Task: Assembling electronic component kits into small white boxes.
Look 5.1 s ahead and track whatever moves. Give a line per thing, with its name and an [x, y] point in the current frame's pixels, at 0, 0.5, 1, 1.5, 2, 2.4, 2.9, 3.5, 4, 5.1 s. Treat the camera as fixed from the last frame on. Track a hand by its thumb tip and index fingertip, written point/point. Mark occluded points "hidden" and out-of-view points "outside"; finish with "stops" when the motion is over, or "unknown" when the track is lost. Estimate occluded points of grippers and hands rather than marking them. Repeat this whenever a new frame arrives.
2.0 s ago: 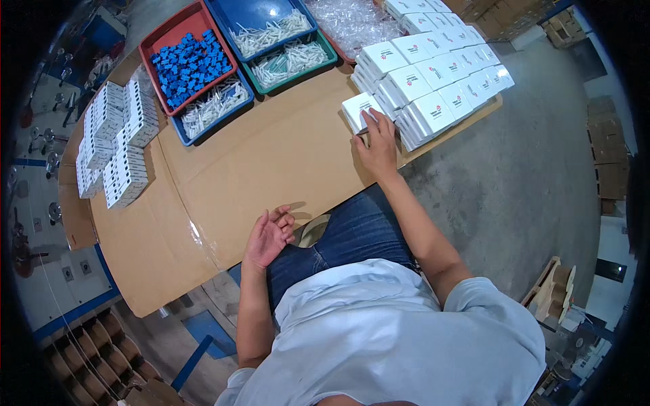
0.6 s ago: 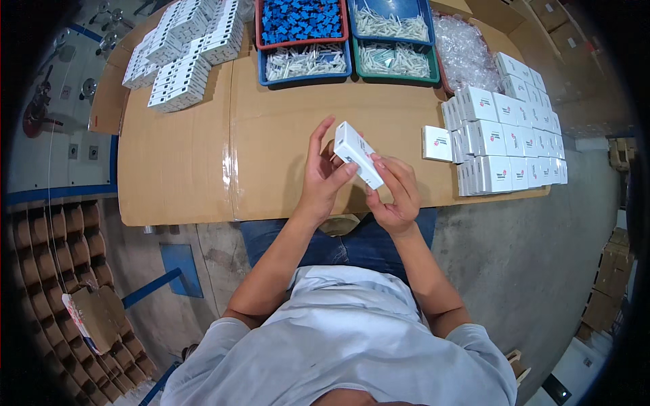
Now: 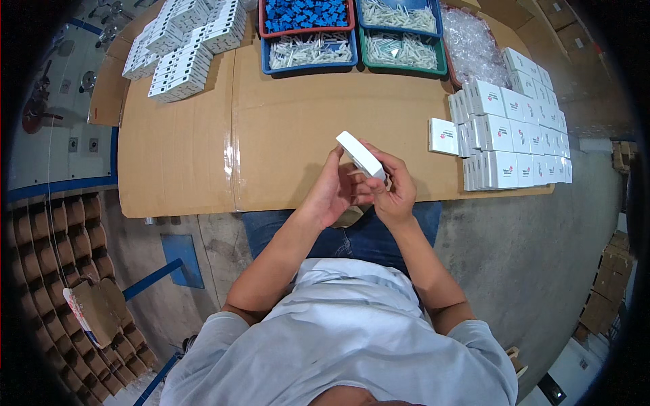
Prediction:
white plastic box base: [361, 156] [353, 164] [353, 166] [351, 168] [352, 168] [353, 169] [353, 170] [355, 174] [360, 169] [362, 167]
white square box lid: [366, 153] [360, 163] [360, 166] [358, 168] [357, 168] [359, 169] [360, 170] [361, 171] [365, 168] [367, 166]
left hand: [335, 142]/[368, 160] [345, 151]/[366, 159] [348, 156]/[368, 160] [347, 164]/[365, 162] [346, 166]/[361, 160] [349, 167]/[361, 161] [348, 169]/[360, 160] [376, 209]/[336, 139] [350, 156]/[369, 159] [353, 160]/[374, 162]
right hand: [358, 182]/[368, 151] [355, 187]/[362, 141] [352, 199]/[355, 141] [351, 206]/[350, 147] [355, 201]/[349, 152] unknown

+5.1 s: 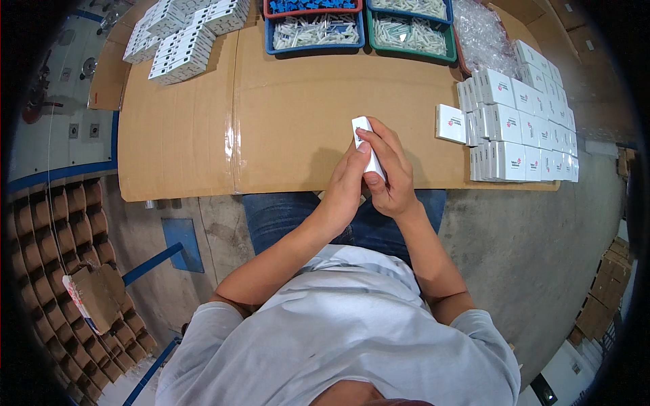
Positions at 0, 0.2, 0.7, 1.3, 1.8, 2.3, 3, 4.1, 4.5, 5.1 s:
white plastic box base: [368, 149] [366, 148] [363, 148] [362, 148] [362, 151] [351, 151] [379, 170] [353, 144] [352, 143] [345, 143]
white square box lid: [373, 148] [371, 147] [368, 147] [367, 147] [371, 147] [360, 147] [389, 166] [367, 140] [362, 139] [354, 137]
left hand: [358, 141]/[380, 145] [358, 140]/[380, 145] [354, 142]/[375, 147] [354, 143]/[373, 146] [344, 134]/[376, 140] [347, 132]/[364, 138] [379, 156]/[392, 155] [390, 179]/[338, 112] [388, 175]/[340, 116] [354, 137]/[346, 122]
right hand: [363, 175]/[361, 132] [362, 173]/[361, 132] [363, 170]/[359, 135] [364, 168]/[358, 137] [361, 175]/[367, 119] [355, 190]/[363, 132] [402, 211]/[379, 137] [365, 193]/[364, 129] [351, 172]/[357, 126] [362, 165]/[369, 115]

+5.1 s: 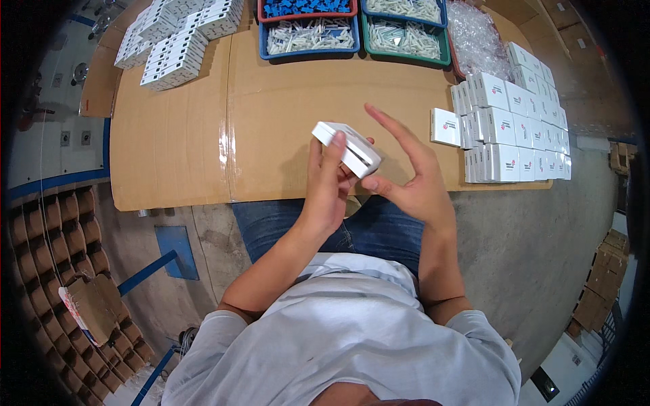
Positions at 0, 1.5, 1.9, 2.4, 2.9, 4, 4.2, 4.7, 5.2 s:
white plastic box base: [344, 150] [357, 158] [340, 172] [335, 176] [335, 159] [347, 158] [347, 148] [341, 146] [344, 144]
white square box lid: [352, 144] [363, 157] [347, 168] [343, 170] [346, 154] [359, 156] [357, 145] [349, 136] [352, 135]
left hand: [354, 144]/[344, 129] [376, 184]/[344, 116] [352, 237]/[340, 143] [338, 216]/[335, 158] [334, 190]/[314, 129] [344, 151]/[366, 151] [343, 152]/[358, 142] [340, 145]/[345, 131] [352, 150]/[346, 132]
right hand: [363, 173]/[369, 122] [353, 168]/[350, 123] [331, 169]/[335, 127] [341, 172]/[327, 136] [345, 185]/[349, 121] [362, 199]/[349, 131] [365, 174]/[350, 124] [361, 163]/[354, 131] [363, 160]/[354, 130]

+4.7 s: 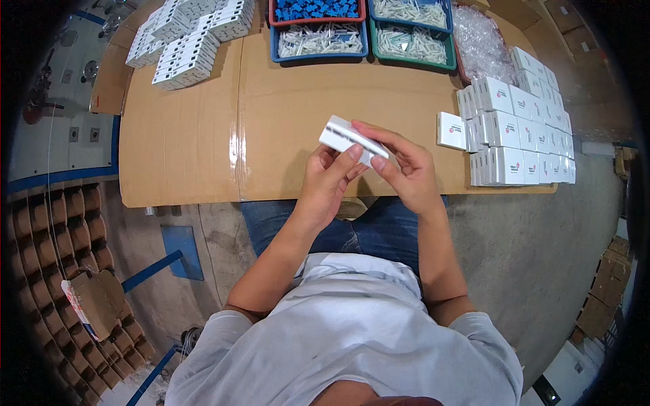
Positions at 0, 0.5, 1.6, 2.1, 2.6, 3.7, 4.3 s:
white plastic box base: [350, 145] [353, 143] [338, 138] [340, 144] [336, 145] [344, 144] [369, 158]
white square box lid: [357, 136] [361, 135] [340, 126] [342, 132] [338, 134] [343, 130] [379, 155]
left hand: [349, 144]/[354, 131] [361, 150]/[355, 132] [339, 135]/[344, 124] [308, 129]/[350, 122] [293, 135]/[357, 137] [306, 135]/[349, 125] [376, 185]/[362, 123]
right hand: [370, 162]/[363, 131] [371, 159]/[363, 130] [400, 133]/[382, 124] [397, 130]/[382, 120] [374, 156]/[359, 134] [385, 146]/[368, 124] [361, 168]/[365, 117]

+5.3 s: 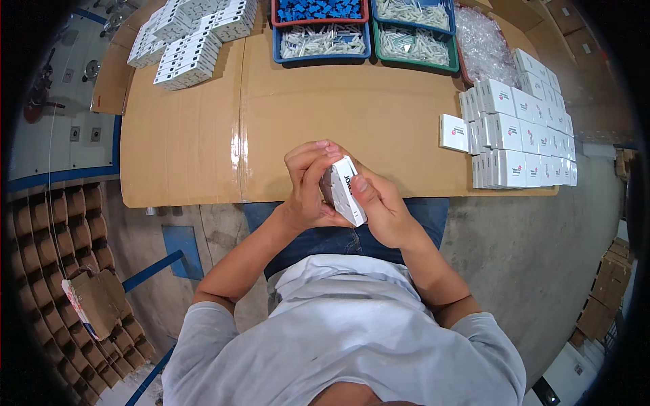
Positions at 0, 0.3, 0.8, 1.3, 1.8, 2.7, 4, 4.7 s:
white plastic box base: [343, 191] [346, 193] [350, 190] [330, 151] [353, 149] [361, 162] [355, 156] [344, 155]
white square box lid: [354, 184] [357, 186] [361, 184] [340, 148] [364, 147] [374, 152] [363, 153] [382, 144]
left hand: [366, 204]/[337, 155] [367, 205]/[336, 159] [370, 201]/[339, 158] [358, 171]/[319, 122] [342, 133]/[365, 136] [358, 153]/[371, 148] [366, 191]/[342, 123] [366, 186]/[324, 119]
right hand: [354, 181]/[328, 164] [358, 178]/[333, 182] [363, 171]/[341, 191] [381, 161]/[353, 132] [360, 186]/[358, 126] [403, 179]/[363, 132] [353, 167]/[355, 127] [395, 138]/[368, 123]

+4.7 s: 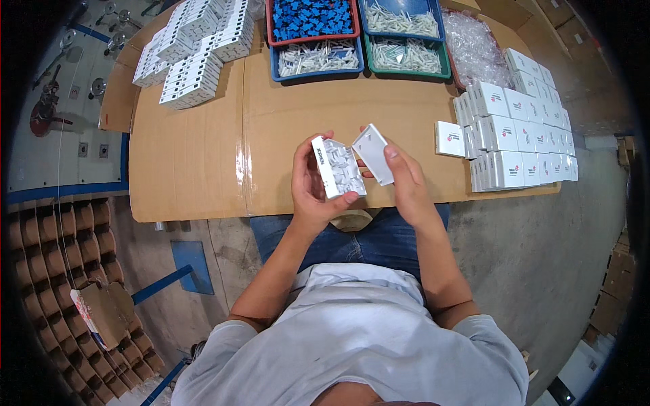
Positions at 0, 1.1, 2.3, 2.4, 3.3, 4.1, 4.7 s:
white plastic box base: [338, 167] [322, 151] [322, 143] stops
white square box lid: [374, 154] [381, 146] stops
small clear plastic bag of screws: hidden hidden hidden hidden hidden [531, 79] [454, 98]
left hand: [361, 196]/[319, 134] [323, 171]/[298, 140] [323, 164]/[299, 140] [324, 164]/[299, 139] [317, 168]/[298, 143] [316, 168]/[296, 143] [362, 175]/[361, 161]
right hand: [386, 148]/[362, 136] [388, 157]/[395, 137] unknown

